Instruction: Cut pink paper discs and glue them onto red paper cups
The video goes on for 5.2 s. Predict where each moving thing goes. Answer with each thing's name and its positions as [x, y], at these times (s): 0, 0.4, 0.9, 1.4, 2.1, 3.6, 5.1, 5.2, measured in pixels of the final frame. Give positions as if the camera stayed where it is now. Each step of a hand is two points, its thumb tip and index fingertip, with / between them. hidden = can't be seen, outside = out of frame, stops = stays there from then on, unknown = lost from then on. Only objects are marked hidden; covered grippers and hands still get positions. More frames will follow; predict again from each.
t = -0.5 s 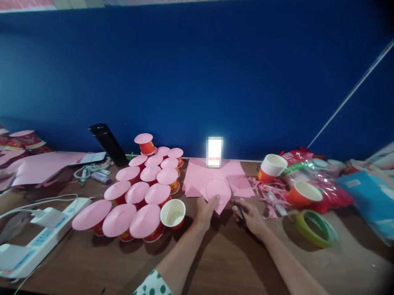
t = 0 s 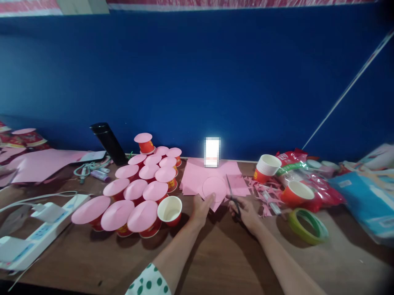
black-handled scissors: [233, 199] [240, 194] [239, 197] [240, 193] [243, 193] [240, 194] stops
left hand: [216, 192]/[214, 191] [217, 195]/[214, 192] [216, 195]/[213, 191] [216, 193]/[214, 191] [220, 195]/[215, 193] [225, 198]/[222, 200] [225, 198]/[221, 196] [225, 198]/[221, 196]
right hand: [230, 201]/[227, 198] [233, 196]/[242, 201] [233, 196]/[239, 201] [234, 196]/[241, 198] [236, 196]/[236, 189] stops

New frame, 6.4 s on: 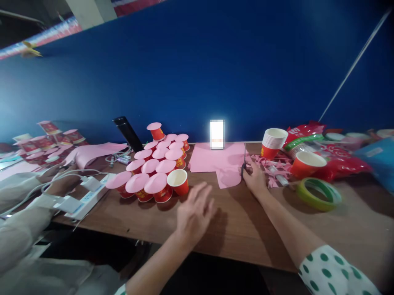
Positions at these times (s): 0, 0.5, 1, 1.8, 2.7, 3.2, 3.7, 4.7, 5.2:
black-handled scissors: [244, 166] [243, 164] [243, 164] [246, 164] [246, 164] [247, 164] [242, 164] [241, 162] [231, 166]
pink paper piece with traced circle: [229, 175] [229, 175] [229, 175] [229, 175] [229, 171] [227, 169] [224, 167] [228, 165] [217, 161]
open red paper cup: [179, 182] [197, 178] [201, 178] [183, 178] stops
left hand: [209, 200]/[210, 183] [187, 175]/[189, 178] [187, 175]/[190, 178] [221, 186]/[223, 179] [225, 169]/[223, 169] [220, 164]/[219, 164] [218, 165]/[216, 163] [226, 169]/[222, 174] [215, 162]/[216, 165]
right hand: [240, 167]/[242, 161] [239, 168]/[241, 163] [238, 168]/[240, 163] [242, 167]/[244, 161] [243, 166]/[244, 159] [241, 164]/[245, 160] [236, 161]/[239, 158] [232, 164]/[239, 158] [226, 168]/[226, 164]

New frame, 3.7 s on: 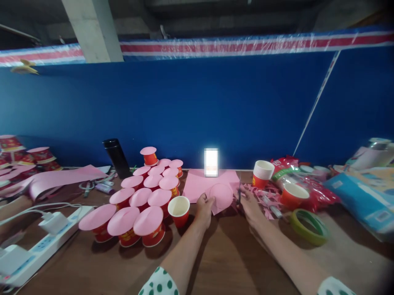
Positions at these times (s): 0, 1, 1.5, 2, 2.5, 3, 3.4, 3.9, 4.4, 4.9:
black-handled scissors: [239, 195] [238, 193] [230, 197] stops
pink paper piece with traced circle: [220, 197] [224, 195] [213, 191] stops
left hand: [217, 196]/[214, 194] [224, 200]/[220, 206] [213, 192]/[213, 195] stops
right hand: [233, 193]/[235, 188] [230, 196]/[235, 188] [225, 200]/[224, 195] stops

